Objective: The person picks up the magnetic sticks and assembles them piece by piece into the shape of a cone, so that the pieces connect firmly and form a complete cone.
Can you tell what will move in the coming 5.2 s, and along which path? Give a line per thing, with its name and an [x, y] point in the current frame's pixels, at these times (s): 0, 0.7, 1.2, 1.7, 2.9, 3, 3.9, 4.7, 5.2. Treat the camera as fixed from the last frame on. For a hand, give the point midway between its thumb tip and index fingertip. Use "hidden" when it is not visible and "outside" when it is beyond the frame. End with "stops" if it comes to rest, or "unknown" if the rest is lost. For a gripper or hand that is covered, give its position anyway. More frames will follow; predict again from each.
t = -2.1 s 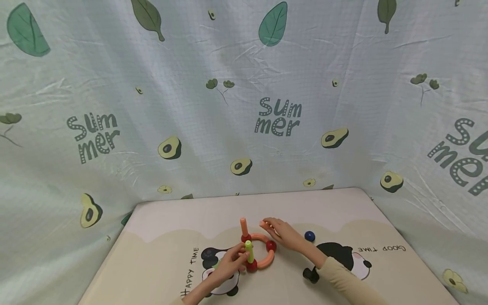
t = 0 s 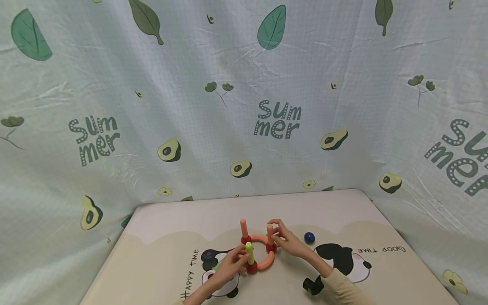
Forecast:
blue magnetic ball: [310, 238] [310, 238] hidden hidden [307, 238] [307, 238] [307, 237] [297, 234] [289, 234]
right hand: [267, 230] [274, 229] [289, 227] [297, 229] [301, 239] [301, 239] [300, 237] [291, 235] [284, 235]

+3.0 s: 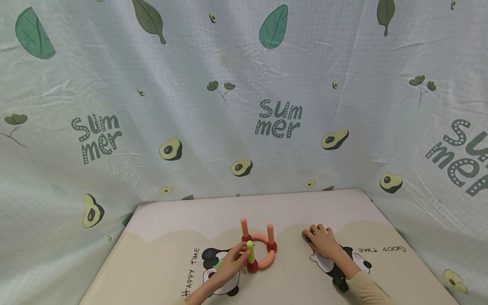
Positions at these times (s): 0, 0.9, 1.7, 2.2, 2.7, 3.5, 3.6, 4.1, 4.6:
blue magnetic ball: [307, 237] [307, 236] [297, 234] [290, 232] [276, 234] [259, 232] stops
right hand: [302, 238] [300, 236] [291, 234] [284, 234] [271, 235] [254, 234] stops

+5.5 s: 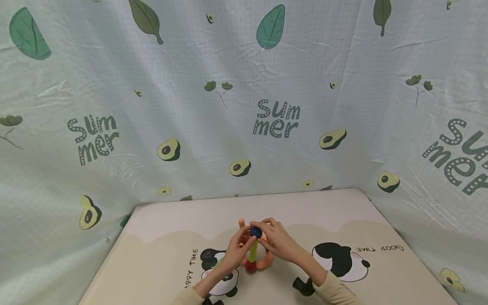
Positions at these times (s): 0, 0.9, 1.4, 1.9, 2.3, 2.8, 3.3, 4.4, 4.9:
left hand: [252, 233] [251, 231] [249, 229] [249, 229] [250, 228] [250, 227] [250, 227] [250, 227] [244, 227]
right hand: [251, 232] [263, 225] [264, 224] [264, 229] [262, 231] [259, 232] stops

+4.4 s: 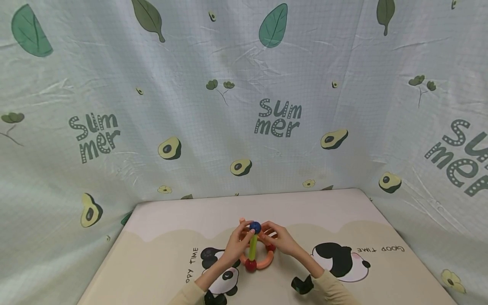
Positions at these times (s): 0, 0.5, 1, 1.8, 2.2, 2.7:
orange magnetic stick: [242, 221] [242, 221] [242, 221] [242, 221] [245, 228] [247, 231]
left hand: [251, 226] [245, 226] [235, 224] [233, 218] [238, 220] [243, 224]

